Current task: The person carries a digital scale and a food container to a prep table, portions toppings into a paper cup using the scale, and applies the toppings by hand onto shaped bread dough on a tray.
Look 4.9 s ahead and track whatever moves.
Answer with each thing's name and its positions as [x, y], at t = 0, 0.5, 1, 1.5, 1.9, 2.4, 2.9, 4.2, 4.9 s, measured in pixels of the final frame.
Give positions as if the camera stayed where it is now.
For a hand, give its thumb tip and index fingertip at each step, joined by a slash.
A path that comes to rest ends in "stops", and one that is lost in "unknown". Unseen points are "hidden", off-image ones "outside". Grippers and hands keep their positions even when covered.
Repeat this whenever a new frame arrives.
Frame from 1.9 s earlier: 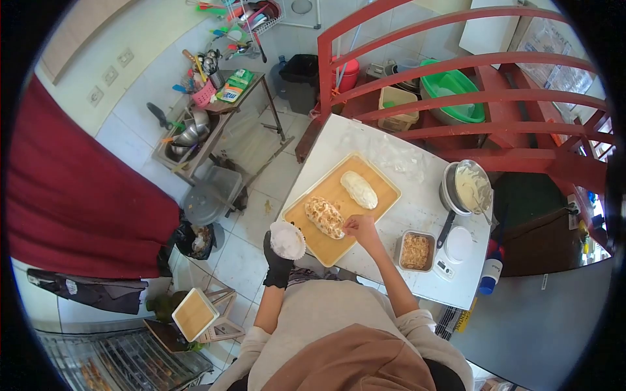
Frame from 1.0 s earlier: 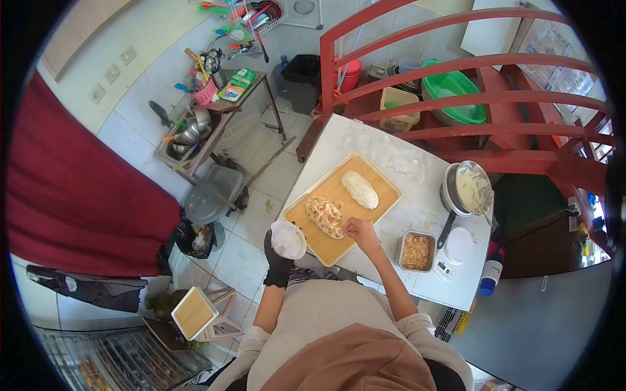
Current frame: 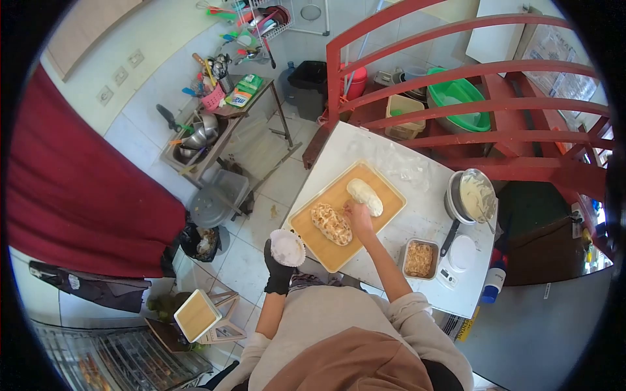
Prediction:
left hand: [268, 239]/[281, 230] [272, 237]/[287, 228] [275, 234]/[291, 227] [271, 238]/[285, 229] [274, 235]/[289, 227] [274, 236]/[288, 228] [274, 236]/[289, 227] [269, 239]/[283, 232] [278, 232]/[295, 227]
right hand: [347, 210]/[346, 204] [349, 212]/[351, 207] [351, 213]/[351, 210] [352, 214]/[349, 210] [355, 219]/[349, 212] [362, 223]/[362, 220] [368, 233]/[364, 227] [355, 220]/[357, 220] [357, 231]/[357, 231]

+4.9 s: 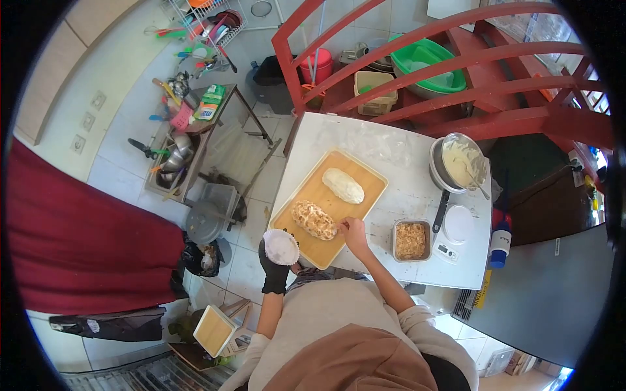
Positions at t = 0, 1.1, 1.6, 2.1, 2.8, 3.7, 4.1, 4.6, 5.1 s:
white paper cup: [281, 247] [284, 247] [291, 250] [296, 247] [286, 260] [281, 267] [280, 266] [276, 271] [280, 267]
left hand: [261, 239]/[277, 230] [264, 240]/[279, 230] [271, 243]/[286, 232] [277, 241]/[289, 231] [267, 255]/[277, 244] [262, 265]/[272, 252] [260, 265]/[270, 251] [257, 268]/[267, 255] [263, 261]/[274, 249]
right hand: [341, 222]/[342, 222] [414, 230]/[412, 226] [416, 251]/[414, 246] [416, 241]/[417, 237] [417, 246]/[417, 241] [372, 226]/[372, 222] [340, 219]/[341, 217] [341, 226]/[341, 223] [384, 213]/[383, 208]

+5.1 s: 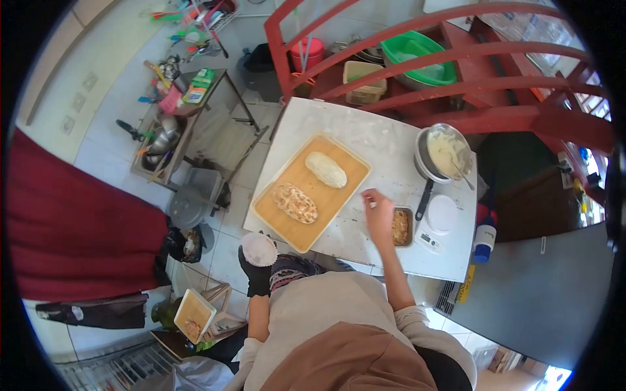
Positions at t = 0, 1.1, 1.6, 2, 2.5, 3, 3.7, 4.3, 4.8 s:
white paper cup: [259, 249] [271, 236] [250, 254] [246, 247] [242, 239] [274, 230] [271, 237] [239, 243] [251, 237]
left hand: [243, 243]/[254, 232] [253, 231]/[264, 219] [231, 251]/[242, 239] unknown
right hand: [365, 197]/[365, 192] [394, 209]/[396, 207] [293, 214]/[295, 212] [288, 213]/[290, 213] [344, 190]/[350, 191] [397, 221]/[397, 215] [364, 205]/[366, 202] [298, 218]/[299, 219] [305, 212]/[307, 212]

